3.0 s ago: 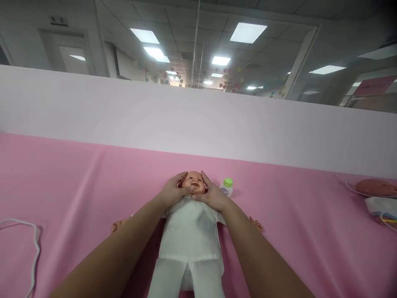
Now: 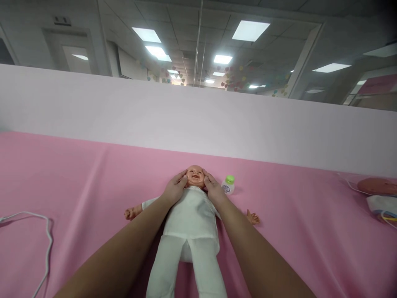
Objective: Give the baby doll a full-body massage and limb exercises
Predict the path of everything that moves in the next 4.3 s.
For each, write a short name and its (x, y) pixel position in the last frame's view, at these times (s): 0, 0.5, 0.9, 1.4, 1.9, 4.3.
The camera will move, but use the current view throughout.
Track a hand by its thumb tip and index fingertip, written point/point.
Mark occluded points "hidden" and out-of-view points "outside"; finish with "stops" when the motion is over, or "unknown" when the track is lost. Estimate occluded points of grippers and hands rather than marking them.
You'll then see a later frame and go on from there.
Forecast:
left hand: (189, 176)/(188, 171) (193, 183)/(187, 171) (188, 176)/(187, 171) (195, 185)/(188, 171) (189, 177)/(188, 172) (189, 179)/(187, 171)

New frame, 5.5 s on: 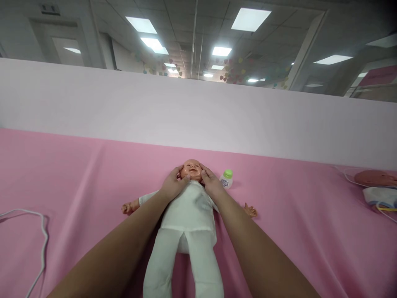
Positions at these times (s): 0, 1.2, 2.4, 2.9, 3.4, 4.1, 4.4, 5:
left hand: (190, 175)/(184, 166) (190, 178)/(184, 167) (181, 173)/(182, 171) (224, 166)/(220, 175) (228, 168)/(232, 179) (208, 165)/(217, 178) (164, 176)/(187, 179) (154, 183)/(183, 183)
right hand: (201, 169)/(199, 164) (193, 177)/(201, 165) (203, 171)/(199, 174) (234, 176)/(229, 173) (225, 183)/(223, 168) (218, 179)/(208, 173) (141, 255)/(149, 197) (146, 263)/(154, 210)

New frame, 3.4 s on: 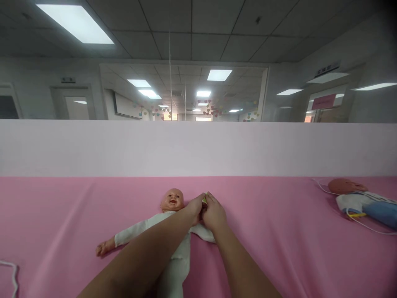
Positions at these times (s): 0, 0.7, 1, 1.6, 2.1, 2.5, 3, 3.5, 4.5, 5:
baby doll in white outfit: (174, 238) (174, 238) (174, 238) (174, 238) (174, 238) (174, 238) (174, 238) (167, 245) (176, 246) (171, 245)
left hand: (206, 193)/(212, 204) (181, 193)/(190, 204) (141, 207)/(165, 208) (134, 216)/(161, 213) (128, 214)/(154, 212) (133, 214)/(165, 214) (122, 210)/(152, 208) (151, 223)/(159, 210) (162, 238)/(163, 222) (174, 258)/(184, 238)
right hand: (206, 209)/(205, 194) (191, 205)/(184, 200) (108, 284)/(124, 228) outside/(130, 242) outside/(132, 247) (116, 290)/(137, 230) outside/(114, 249) (149, 247)/(163, 217) (183, 244)/(186, 224) (183, 249)/(184, 225)

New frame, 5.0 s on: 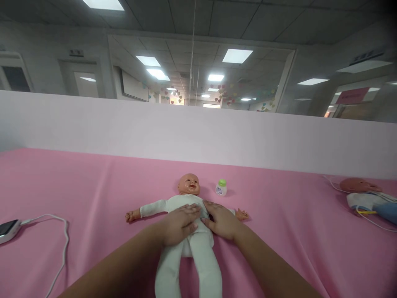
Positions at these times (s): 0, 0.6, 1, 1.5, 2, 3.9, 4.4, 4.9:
left hand: (199, 226)/(205, 213) (179, 205)/(179, 196) (182, 207)/(182, 197) (181, 208)/(181, 196) unknown
right hand: (202, 221)/(201, 202) (202, 225)/(195, 214) (189, 226)/(188, 206) (206, 215)/(207, 204) (206, 215)/(206, 207) unknown

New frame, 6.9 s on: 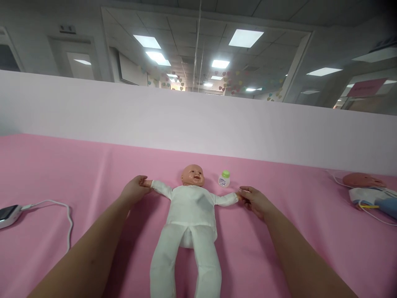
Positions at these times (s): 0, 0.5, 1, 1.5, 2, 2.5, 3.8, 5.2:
baby doll in white outfit: (192, 210) (192, 210) (191, 201) stops
left hand: (152, 189)/(147, 178) (154, 183)/(149, 182) (151, 182)/(145, 178) (148, 180)/(147, 182) (151, 184)/(149, 180) (151, 183)/(150, 182) (152, 186)/(151, 180) (156, 182)/(152, 184)
right hand: (239, 189)/(238, 191) (237, 188)/(238, 192) (237, 185)/(237, 188) (235, 187)/(233, 191) (237, 194)/(234, 189) (234, 186)/(233, 192) (235, 195)/(233, 191) (233, 195)/(236, 197)

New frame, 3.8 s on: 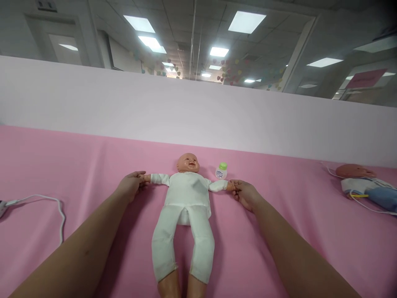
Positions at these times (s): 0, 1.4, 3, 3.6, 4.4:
left hand: (147, 180)/(146, 173) (151, 176)/(147, 178) (151, 178)/(148, 174) (147, 175)/(148, 176) (141, 172)/(139, 174)
right hand: (231, 187)/(229, 184) (229, 188)/(232, 190) (233, 187)/(230, 184) (231, 181)/(228, 184) (238, 178)/(236, 177)

